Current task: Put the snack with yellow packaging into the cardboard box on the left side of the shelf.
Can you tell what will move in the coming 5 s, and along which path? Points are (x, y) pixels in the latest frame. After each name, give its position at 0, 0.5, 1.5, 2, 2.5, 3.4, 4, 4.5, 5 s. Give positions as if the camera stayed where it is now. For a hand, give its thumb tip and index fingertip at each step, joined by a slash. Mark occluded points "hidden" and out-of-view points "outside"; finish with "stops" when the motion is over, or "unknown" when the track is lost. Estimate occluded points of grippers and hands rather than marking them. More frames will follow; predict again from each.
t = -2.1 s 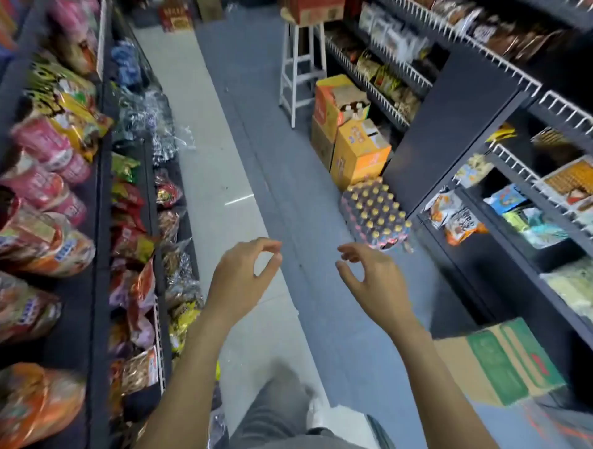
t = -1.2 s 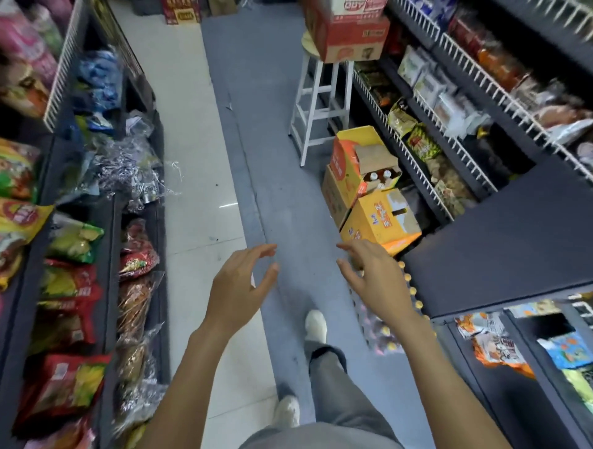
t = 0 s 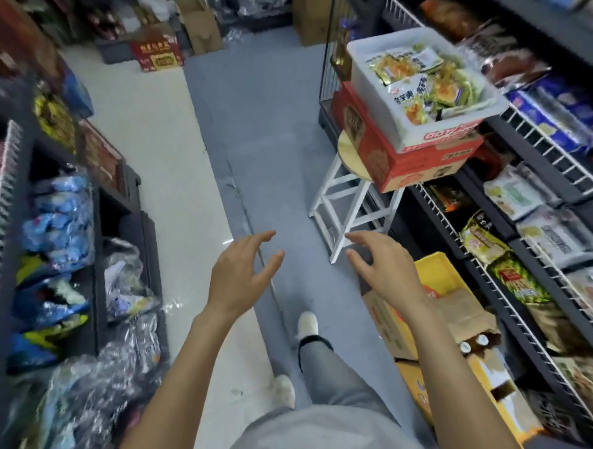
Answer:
yellow snack packet: hidden hidden (407, 45) (411, 52) (407, 48) outside outside outside outside
yellow snack packet: (404, 64) (404, 64) (404, 64) (432, 61) (432, 65) outside outside outside outside
left hand: (281, 251)/(275, 233) (324, 96)/(317, 93) (402, 52)/(419, 39) (400, 60)/(423, 44) (401, 43)/(408, 38) outside outside outside outside
right hand: (348, 249)/(346, 236) (374, 94)/(376, 86) (406, 55)/(439, 66) (412, 68)/(453, 63) (419, 65)/(455, 58) outside outside outside outside

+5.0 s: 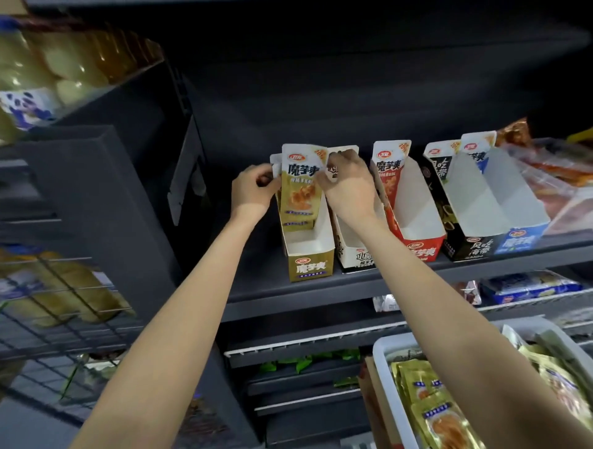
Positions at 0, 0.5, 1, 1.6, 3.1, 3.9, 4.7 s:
yellow snack packet: (302, 181) (293, 192) (293, 192) (293, 192) hidden hidden hidden
yellow snack packet: hidden hidden (442, 427) (450, 425) (339, 195) (288, 179) hidden
yellow snack packet: hidden hidden (475, 358) (491, 371) (427, 240) (316, 189) (298, 203)
left hand: (279, 178)/(281, 172) (283, 189)/(275, 165) (424, 363)/(433, 352) (448, 425)/(449, 384) (337, 202)/(326, 179) (285, 185)/(285, 183) (283, 196)/(280, 171)
right hand: (321, 168)/(325, 168) (315, 182)/(318, 168) (452, 393)/(449, 377) (486, 398)/(519, 396) (459, 235)/(477, 216) (342, 166)/(348, 154) (321, 182)/(319, 165)

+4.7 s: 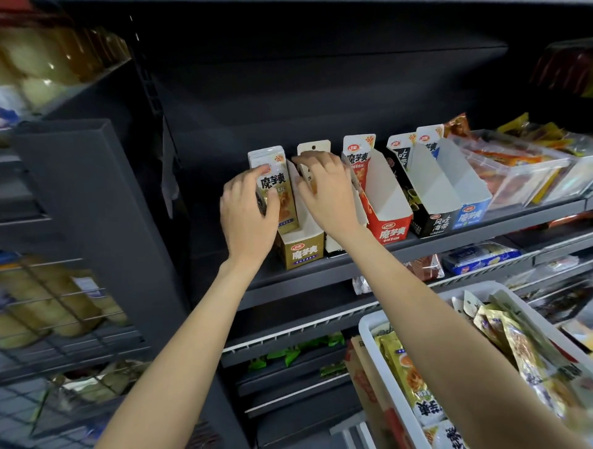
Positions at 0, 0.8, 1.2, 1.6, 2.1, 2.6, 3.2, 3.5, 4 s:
yellow snack packet: (410, 378) (410, 378) (410, 378) (420, 362) (366, 322) (300, 212) (280, 200) (285, 183) (267, 190)
yellow snack packet: (439, 370) (439, 370) (439, 370) (452, 352) (468, 281) (389, 203) (348, 193) (351, 180) (298, 183)
left hand: (270, 188)/(264, 165) (399, 366)/(396, 338) (428, 391)/(397, 330) (420, 354)/(396, 310) (349, 294)/(340, 294) (296, 224)/(278, 196) (271, 197)/(282, 163) (263, 163)/(277, 138) (252, 188)/(262, 164)
right hand: (302, 174)/(298, 159) (423, 366)/(427, 339) (428, 368)/(443, 315) (440, 349)/(446, 303) (469, 270)/(468, 276) (391, 218)/(386, 203) (348, 197)/(351, 168) (353, 159)/(359, 134) (293, 156)/(294, 144)

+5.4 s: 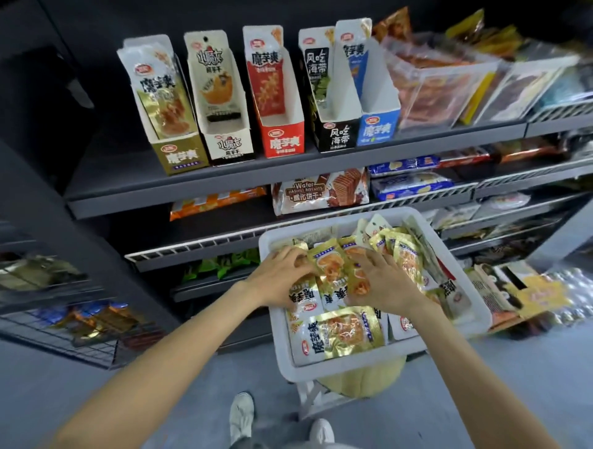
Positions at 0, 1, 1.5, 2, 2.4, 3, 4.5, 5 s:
yellow snack packet: (304, 287) (277, 227) (150, 101) (166, 84) (161, 92) hidden hidden hidden
yellow snack packet: (359, 273) (344, 247) (258, 137) (214, 46) (165, 63) (164, 96) (164, 96) hidden
yellow snack packet: hidden hidden hidden hidden hidden (255, 262) (297, 248) (159, 102)
yellow snack packet: hidden hidden hidden hidden hidden hidden (367, 251) (304, 158)
left hand: (299, 306)/(322, 268) (261, 206)/(260, 202) (101, 73)/(82, 61) (132, 66)/(115, 47) (126, 75)/(128, 66) (124, 94)/(132, 86) (298, 227)/(296, 222) (148, 94)/(125, 80)
right hand: (343, 298)/(350, 252) (346, 244)/(354, 224) (275, 124)/(286, 120) (235, 54)/(247, 33) (181, 61)/(185, 38) (197, 98)/(195, 72) (383, 258)/(381, 256) (328, 158)/(334, 151)

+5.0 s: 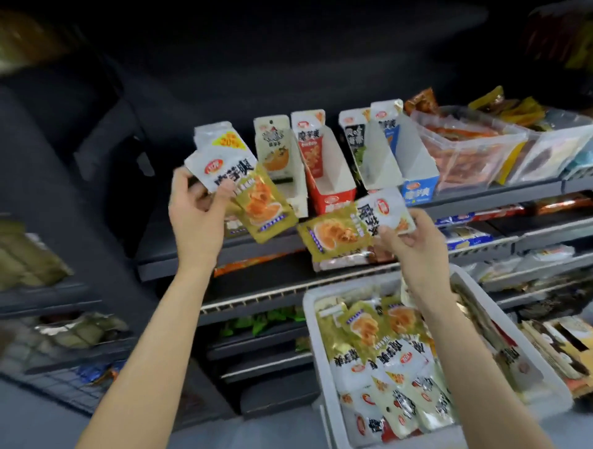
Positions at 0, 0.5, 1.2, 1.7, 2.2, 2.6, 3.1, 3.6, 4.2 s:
yellow snack packet: (243, 188) (213, 161) (201, 161) (201, 169) (201, 169) (201, 169) (201, 169) (201, 169) hidden
yellow snack packet: (357, 225) (266, 135) (226, 172) (226, 172) (226, 172) (226, 172) (226, 172) (226, 172) hidden
yellow snack packet: (372, 335) (372, 335) (372, 335) (372, 335) (372, 335) (374, 340) (378, 335) (310, 255) (210, 158)
yellow snack packet: (405, 326) (405, 326) (405, 326) (405, 326) (405, 326) (404, 311) (433, 293) (409, 273) (274, 129)
left hand: (228, 179)/(213, 170) (209, 154)/(190, 143) (202, 167)/(191, 155) (326, 293)/(330, 284) (383, 369)/(374, 321) (381, 368)/(376, 326) (373, 314)/(375, 308) (293, 253)/(292, 247) (204, 163)/(191, 153)
right hand: (380, 225)/(387, 219) (294, 125)/(294, 118) (241, 150)/(236, 129) (354, 299)/(347, 291) (387, 358)/(412, 332) (414, 333)/(424, 309) (444, 302)/(462, 291) (430, 246)/(442, 241) (304, 116)/(311, 107)

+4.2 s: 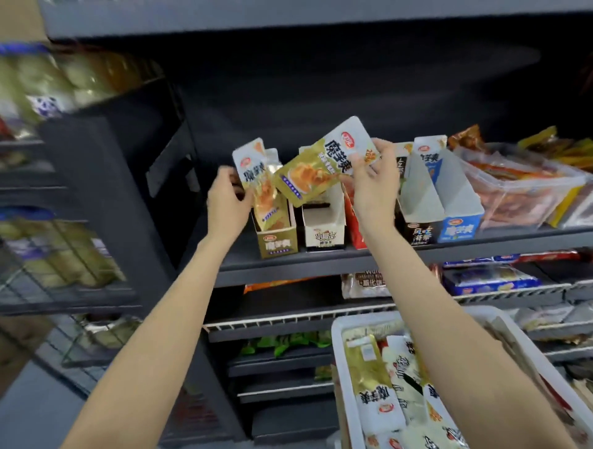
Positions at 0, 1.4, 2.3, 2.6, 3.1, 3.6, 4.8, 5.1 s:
yellow snack packet: (324, 162) (271, 205) (271, 205) (271, 205) (271, 205) (271, 205) hidden hidden
yellow snack packet: (372, 384) (372, 384) (384, 347) (379, 345) (328, 304) (234, 224) hidden hidden
yellow snack packet: (459, 394) (459, 394) (442, 361) (452, 353) (436, 327) (306, 176) (273, 202) (273, 202)
left hand: (253, 187)/(242, 178) (375, 340)/(381, 323) (386, 342)/(388, 330) (378, 333)/(374, 320) (333, 277)/(318, 260) (236, 213)/(246, 196) (271, 203)/(257, 163) (312, 244)/(314, 238)
right hand: (353, 151)/(362, 144) (421, 364)/(413, 354) (450, 378)/(459, 364) (467, 356)/(475, 349) (470, 309)/(474, 297) (327, 164)/(334, 171) (292, 196)/(294, 162) (344, 246)/(340, 237)

